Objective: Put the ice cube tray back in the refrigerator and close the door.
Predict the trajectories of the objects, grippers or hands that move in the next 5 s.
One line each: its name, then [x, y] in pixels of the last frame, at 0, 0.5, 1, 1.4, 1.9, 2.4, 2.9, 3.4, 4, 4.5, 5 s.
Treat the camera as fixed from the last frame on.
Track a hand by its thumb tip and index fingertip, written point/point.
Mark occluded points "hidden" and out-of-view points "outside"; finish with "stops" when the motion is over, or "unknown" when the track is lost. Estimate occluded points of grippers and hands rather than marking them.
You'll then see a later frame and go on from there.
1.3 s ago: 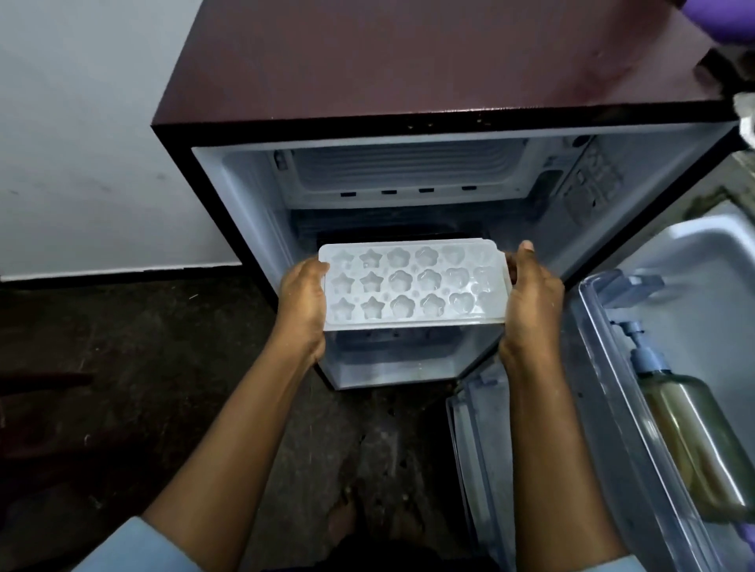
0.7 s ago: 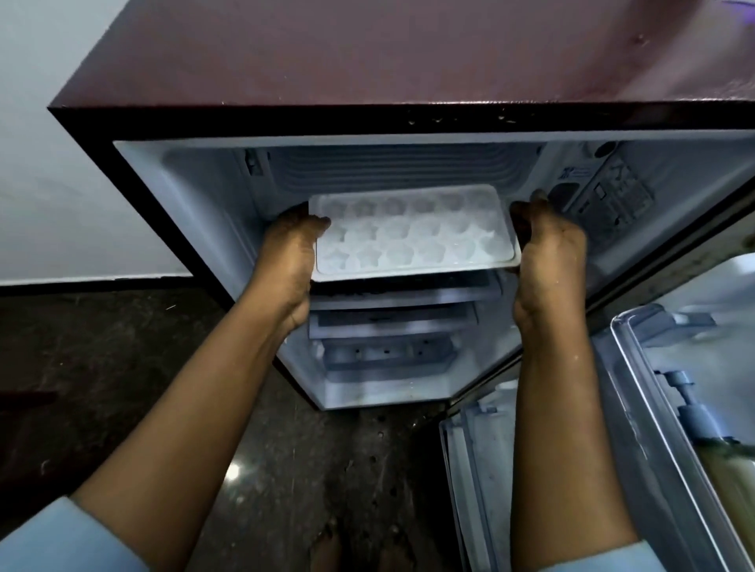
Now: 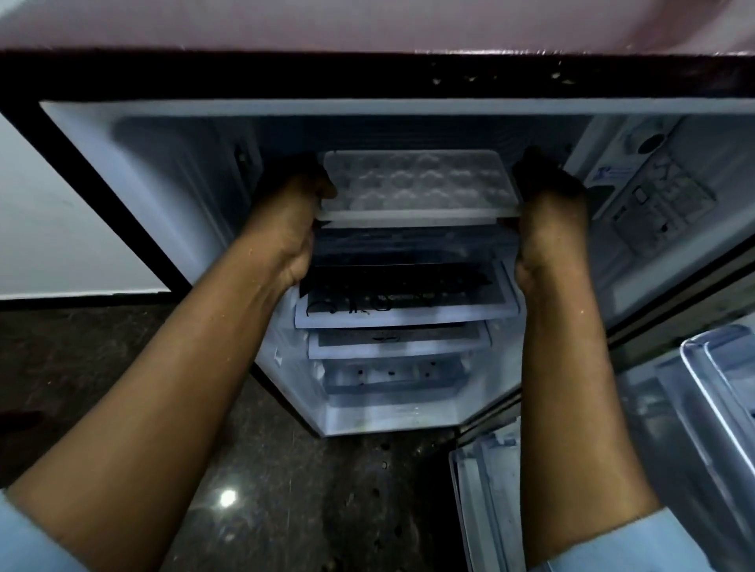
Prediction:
white ice cube tray: [416, 186] [415, 178] [404, 165] [403, 148] [407, 142] hidden hidden hidden hidden hidden hidden
maroon refrigerator door: [690, 460] [690, 460] [690, 460] [690, 460] [690, 460] [690, 460] [690, 460] [690, 460] [690, 460] outside outside
left hand: [334, 198]/[333, 185] [379, 186]/[340, 143] [362, 181]/[342, 147] [365, 160]/[342, 134] [369, 152]/[327, 114] [402, 236]/[368, 186] [388, 381]/[355, 283] [394, 537]/[404, 346] unknown
right hand: [526, 159]/[517, 155] [477, 185]/[508, 153] [465, 175]/[477, 167] [459, 157]/[470, 152] [457, 157]/[476, 124] [433, 227]/[463, 183] [420, 323]/[461, 265] outside/[596, 463] unknown

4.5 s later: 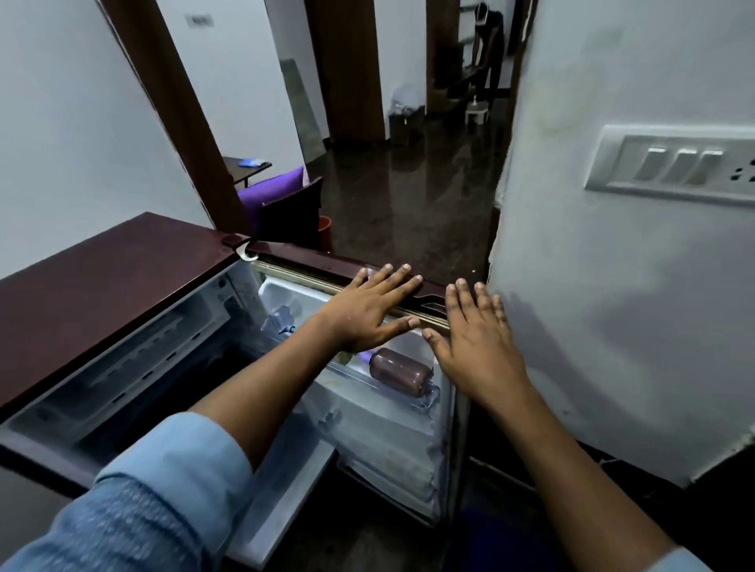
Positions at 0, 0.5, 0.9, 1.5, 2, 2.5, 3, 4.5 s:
maroon refrigerator door: [377, 401] [336, 426] [261, 437] [162, 425] [115, 421] [106, 411] [134, 405] [164, 403]
left hand: [416, 320]/[417, 274] [365, 352]/[381, 311] [266, 395]/[294, 357] [137, 409]/[177, 379] [44, 378]/[87, 349] [38, 360]/[66, 334] [40, 360]/[68, 336] [38, 349]/[62, 333]
right hand: [428, 326]/[455, 284] [397, 383]/[415, 344] [268, 487]/[296, 419] [95, 546]/[115, 471] [20, 538]/[41, 465] [15, 510]/[11, 455] [82, 518]/[83, 462] [59, 513]/[98, 480]

